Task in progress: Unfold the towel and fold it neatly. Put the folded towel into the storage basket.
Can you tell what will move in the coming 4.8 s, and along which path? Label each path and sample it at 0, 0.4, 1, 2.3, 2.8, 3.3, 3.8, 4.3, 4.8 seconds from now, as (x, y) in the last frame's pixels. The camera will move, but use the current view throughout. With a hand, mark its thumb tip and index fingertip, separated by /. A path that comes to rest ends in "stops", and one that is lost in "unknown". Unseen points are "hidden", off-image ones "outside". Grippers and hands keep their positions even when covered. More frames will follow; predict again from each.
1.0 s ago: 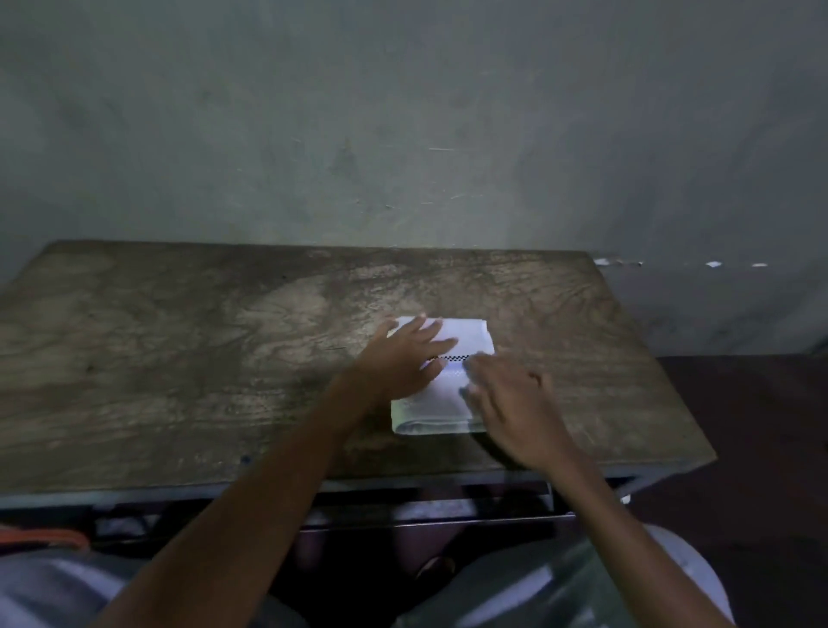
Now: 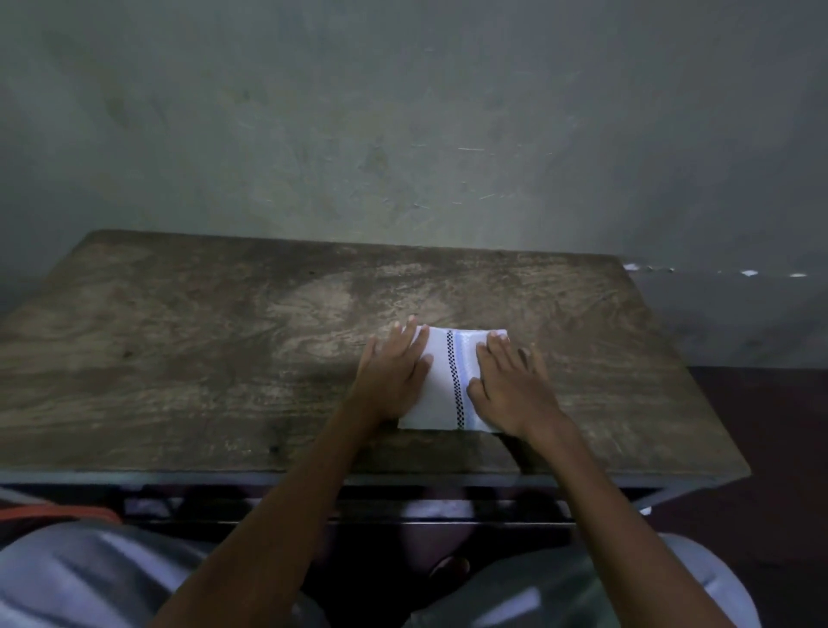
white towel with checkered stripe: (453, 378) (457, 377) (460, 380) (461, 380) (459, 379) (458, 379) (452, 386) (264, 369) outside
left hand: (429, 356)/(420, 326) (398, 412)/(405, 406) (418, 411)/(413, 419) (486, 377)/(473, 361) (451, 376)/(442, 345) (423, 365)/(397, 331) (414, 362)/(392, 339) (171, 361)/(143, 327) outside
right hand: (473, 374)/(484, 339) (437, 369)/(448, 333) (441, 371)/(451, 343) (498, 417)/(502, 425) (525, 382)/(525, 367) (492, 368)/(520, 354) (484, 367)/(493, 376) (330, 312)/(330, 292) outside

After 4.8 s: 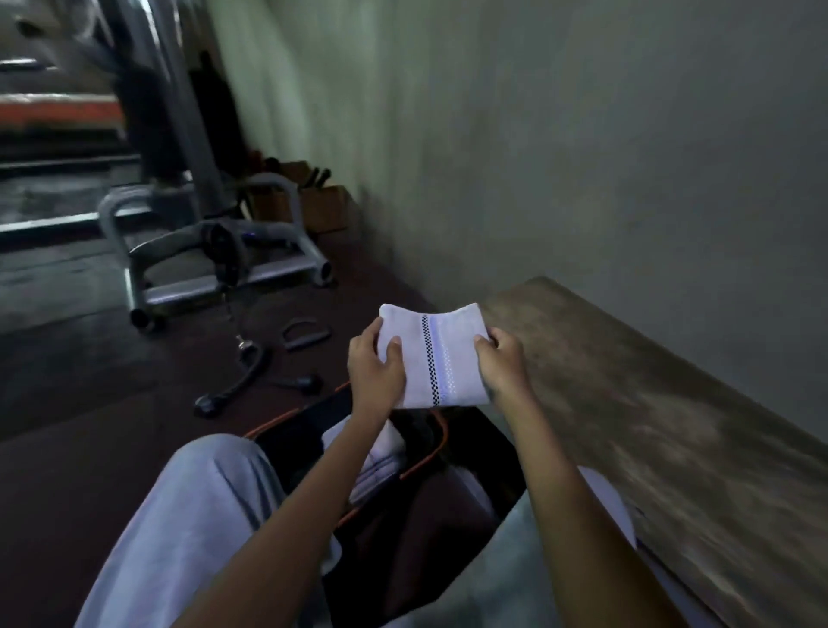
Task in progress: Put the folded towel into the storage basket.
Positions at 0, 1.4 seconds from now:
white towel with checkered stripe: (433, 357) (360, 431)
left hand: (395, 339)/(379, 319) (355, 431)/(344, 421)
right hand: (478, 341)/(469, 337) (375, 413)/(369, 399)

